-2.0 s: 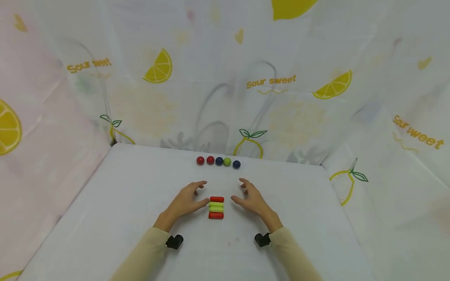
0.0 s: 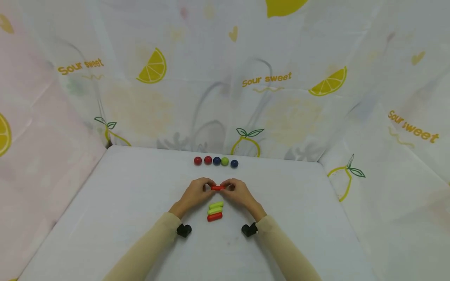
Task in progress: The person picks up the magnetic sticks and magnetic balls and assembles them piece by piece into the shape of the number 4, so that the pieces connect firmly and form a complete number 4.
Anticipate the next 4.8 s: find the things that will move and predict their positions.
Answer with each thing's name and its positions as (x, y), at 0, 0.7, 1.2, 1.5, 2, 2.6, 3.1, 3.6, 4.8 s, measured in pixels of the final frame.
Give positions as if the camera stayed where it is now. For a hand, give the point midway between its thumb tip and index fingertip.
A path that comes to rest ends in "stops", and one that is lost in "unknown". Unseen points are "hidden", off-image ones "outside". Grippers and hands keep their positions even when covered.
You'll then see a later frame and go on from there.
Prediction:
red magnetic ball: (198, 161) (198, 161) (198, 161) (198, 161) (198, 161) (198, 161) (198, 162) (200, 168) (207, 185)
left hand: (211, 190) (211, 188) (201, 175) (196, 164) (194, 155) (195, 159) (195, 162) (196, 168) (203, 185)

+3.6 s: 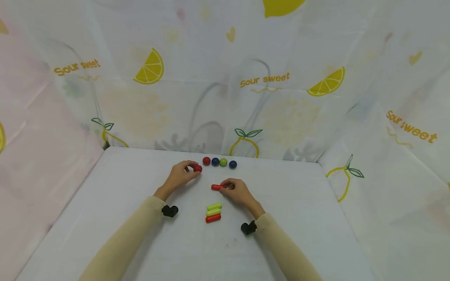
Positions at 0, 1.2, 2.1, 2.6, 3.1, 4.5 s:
red magnetic ball: (198, 169) (205, 186) stops
left hand: (194, 169) (201, 186) stops
right hand: (216, 189) (217, 189) (216, 190) (215, 190) (216, 189) (229, 165)

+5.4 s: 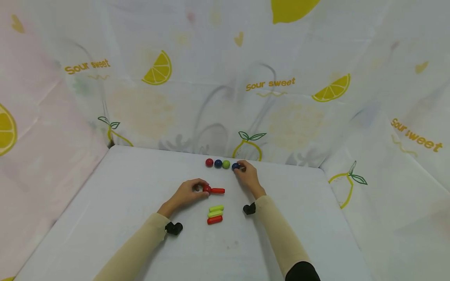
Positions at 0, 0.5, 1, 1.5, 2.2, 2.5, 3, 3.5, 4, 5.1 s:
blue magnetic ball: (236, 166) (236, 166) (233, 177) (234, 186) (233, 191) (231, 192) (231, 192) (230, 192) (230, 192) (226, 194)
right hand: (232, 167) (233, 167) (230, 176) (231, 186) (230, 192) (228, 192) (227, 192) (227, 192) (226, 192) (223, 194)

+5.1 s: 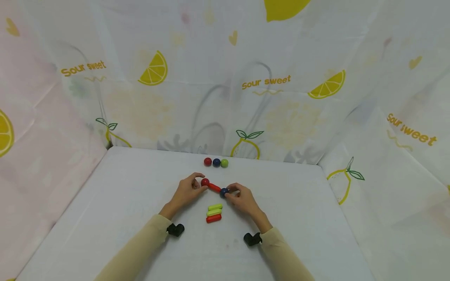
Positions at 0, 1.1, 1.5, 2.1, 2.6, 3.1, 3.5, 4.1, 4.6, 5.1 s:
red magnetic stick: (214, 187) (206, 184) stops
blue magnetic ball: (224, 193) (208, 195) (205, 195) stops
yellow magnetic stick: (215, 207) (215, 207) (215, 207) (215, 207) (215, 207) (214, 207) (215, 205) (220, 201) (219, 196) (220, 195)
right hand: (222, 192) (209, 198) (216, 200) (215, 203) (214, 205) (214, 207) (215, 207) (220, 201) (220, 197) (220, 196)

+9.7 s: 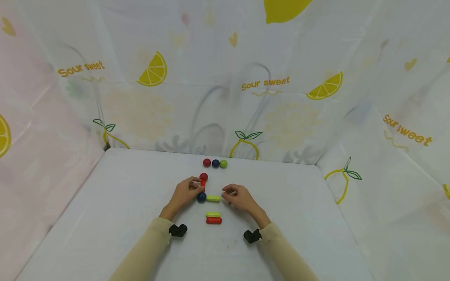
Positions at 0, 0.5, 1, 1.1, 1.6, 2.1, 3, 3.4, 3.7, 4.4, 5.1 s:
green magnetic ball: (224, 164) (224, 164) (224, 164) (224, 164) (224, 164) (224, 163) (230, 175) (233, 182) (232, 186) (235, 193) (230, 195)
right hand: (218, 194) (224, 182) (227, 167) (226, 166) (222, 162) (220, 163) (227, 176) (229, 183) (229, 187) (231, 193) (227, 196)

